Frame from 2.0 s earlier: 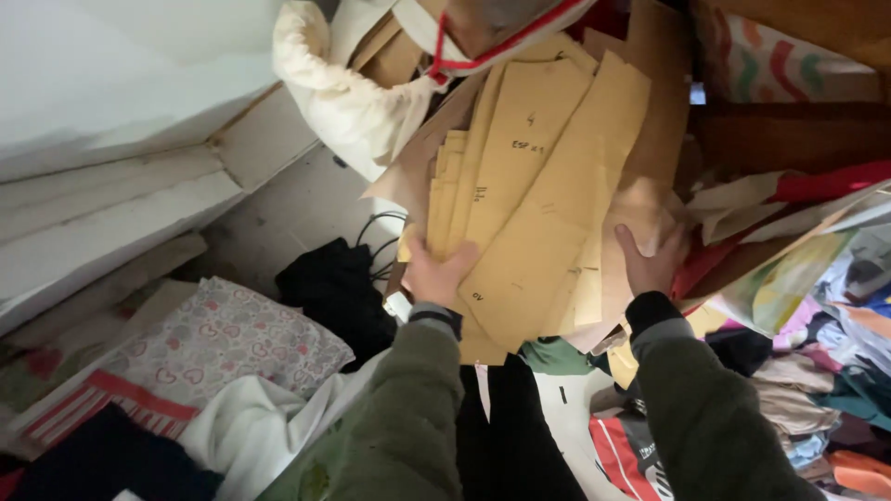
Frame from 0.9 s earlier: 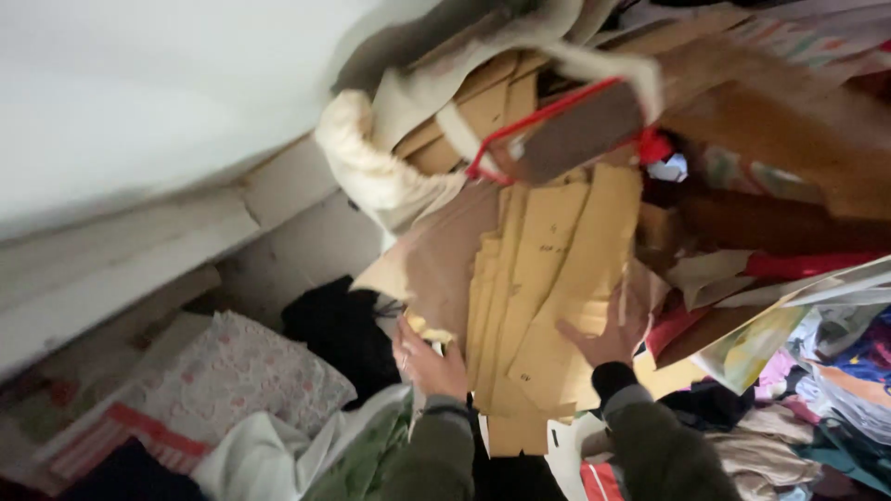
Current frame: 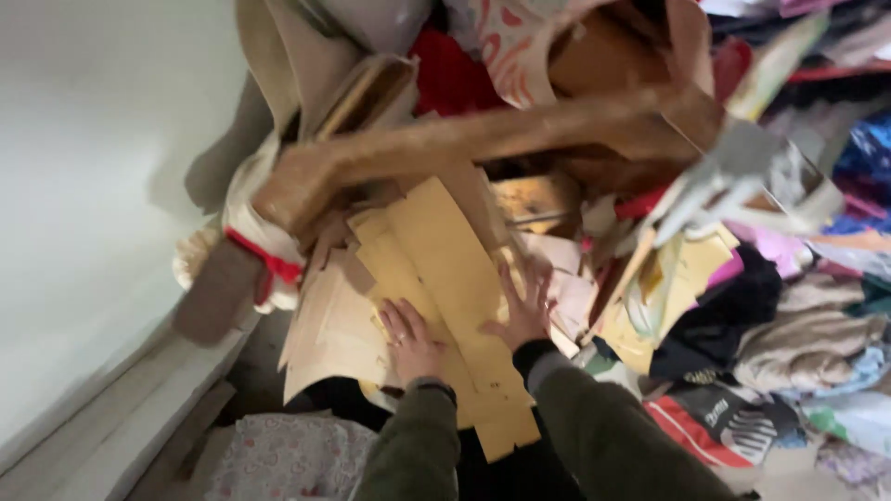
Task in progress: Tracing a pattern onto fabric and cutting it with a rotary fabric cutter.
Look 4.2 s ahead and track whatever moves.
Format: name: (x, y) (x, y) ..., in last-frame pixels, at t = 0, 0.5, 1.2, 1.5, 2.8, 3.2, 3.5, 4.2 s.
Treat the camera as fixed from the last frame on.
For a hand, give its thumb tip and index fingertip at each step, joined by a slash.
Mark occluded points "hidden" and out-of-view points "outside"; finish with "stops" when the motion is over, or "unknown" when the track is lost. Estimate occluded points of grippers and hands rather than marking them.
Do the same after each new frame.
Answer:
stack of yellow and brown paper patterns: (445, 306) (477, 402) outside stops
triangle-print tote bag: (668, 264) (697, 205) (693, 231) (698, 211) outside outside outside outside
left hand: (441, 342)/(402, 298) (479, 417)/(465, 383) (519, 487)/(520, 464) outside/(526, 479) outside unknown
right hand: (481, 332)/(506, 265) (669, 253)/(704, 229) (669, 244)/(700, 204) (664, 247)/(682, 216) outside outside outside outside

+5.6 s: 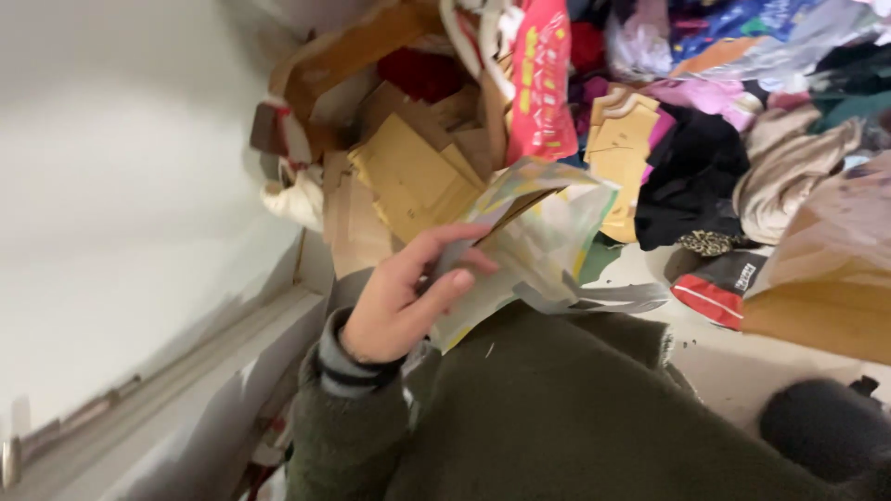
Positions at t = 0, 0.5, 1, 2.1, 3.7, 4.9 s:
triangle-print tote bag: (529, 244) (415, 204) (421, 165) (424, 184) stops
printed plastic bag of patterns: (828, 264) (801, 309) hidden (676, 399) hidden hidden
small stack of yellow paper patterns: (620, 156) (620, 156) (620, 156) (620, 156) (620, 156) (616, 115)
left hand: (459, 278)/(476, 227) (264, 143)/(260, 127) (398, 195)/(379, 169) (618, 462)/(634, 432) (654, 370)/(651, 355) (606, 167)/(590, 146)
right hand: (827, 238)/(807, 245) outside/(883, 307) unknown

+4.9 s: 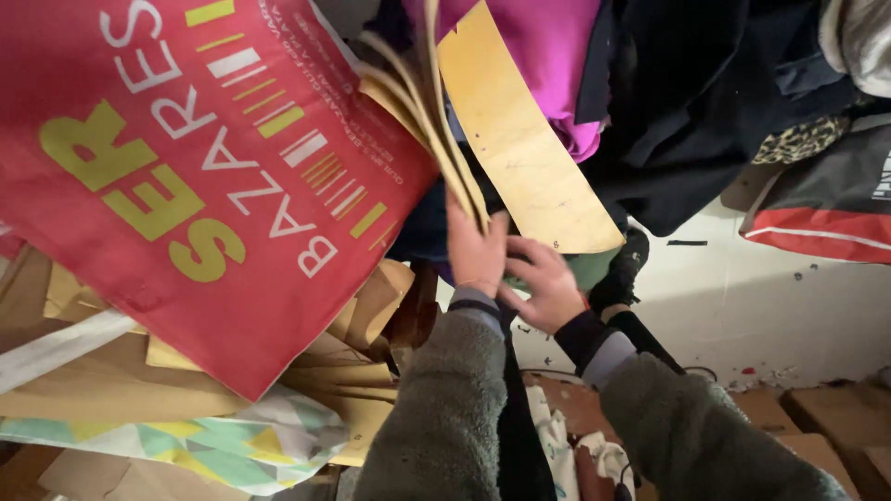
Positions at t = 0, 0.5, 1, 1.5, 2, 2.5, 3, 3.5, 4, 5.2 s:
small stack of yellow paper patterns: (439, 125) (425, 147) (434, 154) (458, 154) (735, 373) hidden hidden hidden hidden hidden
curved paper pattern marked 4: (526, 139) (501, 138) (484, 133) (513, 136) outside hidden hidden hidden hidden outside
narrow paper pattern marked 6: hidden hidden hidden (568, 104) (764, 459) outside outside outside hidden outside
wide paper pattern: hidden hidden hidden (613, 105) outside hidden hidden hidden hidden outside
left hand: (497, 206)/(451, 173) (455, 229)/(405, 196) (457, 237)/(407, 196) (521, 258)/(503, 221) outside outside unknown
right hand: (507, 273)/(506, 249) (556, 194)/(572, 173) (520, 180)/(523, 174) (599, 219)/(602, 212) outside unknown

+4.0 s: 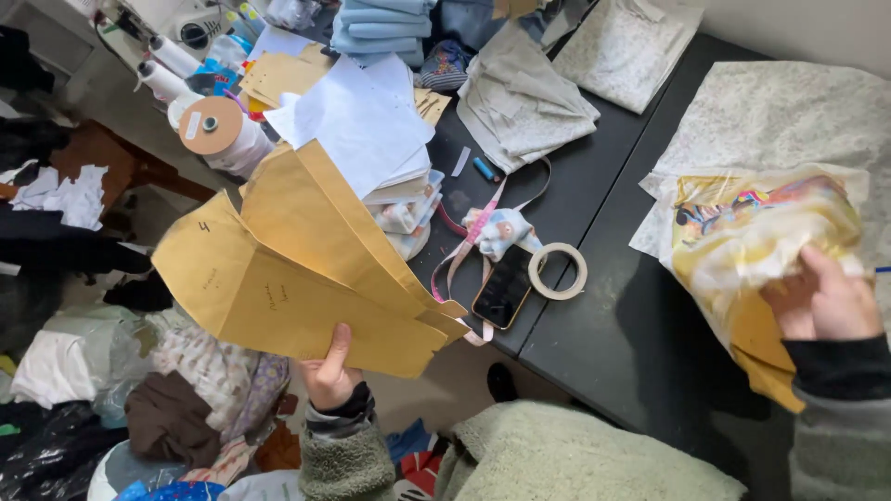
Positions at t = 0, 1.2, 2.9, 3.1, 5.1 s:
printed plastic bag of patterns: (763, 264) (530, 89) stops
curved paper pattern marked 4: (292, 303) (502, 155) (489, 157) stops
narrow paper pattern marked 6: (313, 230) (528, 181) (535, 168) stops
wide paper pattern: (362, 230) (522, 233) (501, 247) stops
green rotary fabric cutter: hidden outside (768, 471) stops
large floral fabric: (794, 132) (794, 132) (845, 331) (849, 322) (877, 229)
left hand: (344, 326)/(328, 304) (520, 198)/(492, 138) (616, 320)/(598, 312) (657, 193)/(641, 184) (714, 108)/(760, 82)
right hand: (811, 243)/(788, 221) outside outside outside outside

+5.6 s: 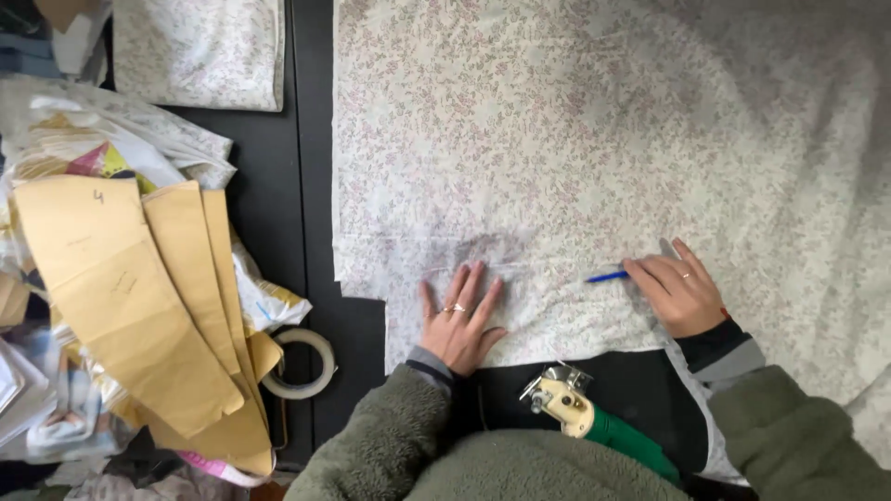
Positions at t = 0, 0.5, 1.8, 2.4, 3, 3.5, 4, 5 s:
curved paper pattern marked 4: (123, 299) (123, 299) (123, 299) (126, 302) (65, 357) (48, 395) stops
narrow paper pattern marked 6: (188, 271) (188, 271) (188, 271) (188, 271) (188, 271) (218, 286) (244, 284) (420, 337)
large floral fabric: (613, 174) (645, 250) (495, 383) stops
blue pen: (615, 276) (703, 349) (627, 404) (595, 350) (611, 342) (609, 353) (602, 351) (576, 294)
left hand: (507, 330)/(498, 280) (450, 351)/(439, 349) (483, 360)/(459, 307) (206, 364)/(112, 359) (67, 417)/(13, 415) (229, 355)/(152, 353) (228, 334)/(190, 335) (437, 373)/(426, 369)
right hand: (648, 283)/(630, 263) (708, 380)/(723, 370) (599, 445)/(595, 411) (562, 402)/(552, 385) (571, 396)/(569, 379) (571, 404)/(571, 385) (566, 402)/(565, 383) (550, 316)/(540, 307)

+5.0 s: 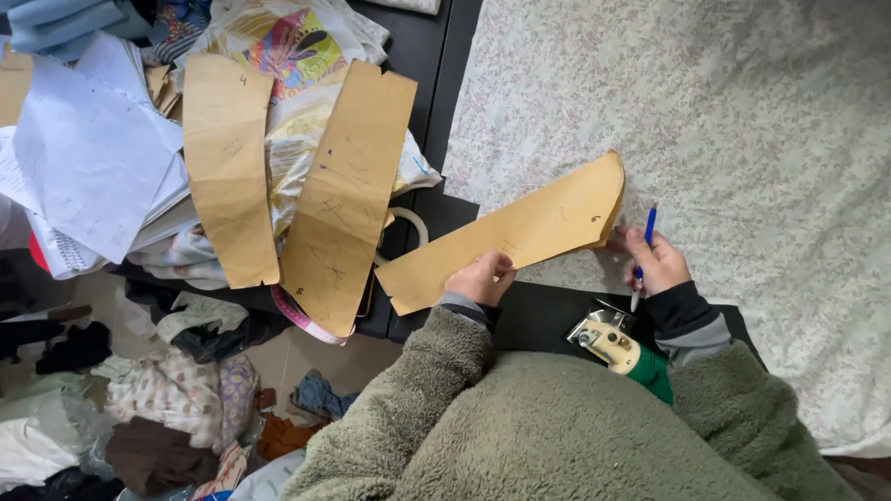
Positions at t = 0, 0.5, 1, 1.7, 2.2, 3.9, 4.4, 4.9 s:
narrow paper pattern marked 6: (508, 234) (610, 238) (691, 248) (884, 273) stops
wide paper pattern: (348, 195) (348, 195) (377, 154) (633, 212) (618, 209) hidden (688, 173) (641, 195)
blue pen: (645, 250) (713, 237) (684, 256) (637, 287) (641, 263) hidden (618, 251) (820, 283)
left hand: (514, 273)/(505, 266) (494, 255)/(483, 230) (355, 179)/(331, 168) (611, 291)/(604, 282) (608, 286)/(596, 278) (555, 171)/(535, 145) (479, 179)/(503, 184) (494, 224)/(486, 222)
right hand: (634, 234)/(620, 235) (681, 249)/(686, 254) unknown

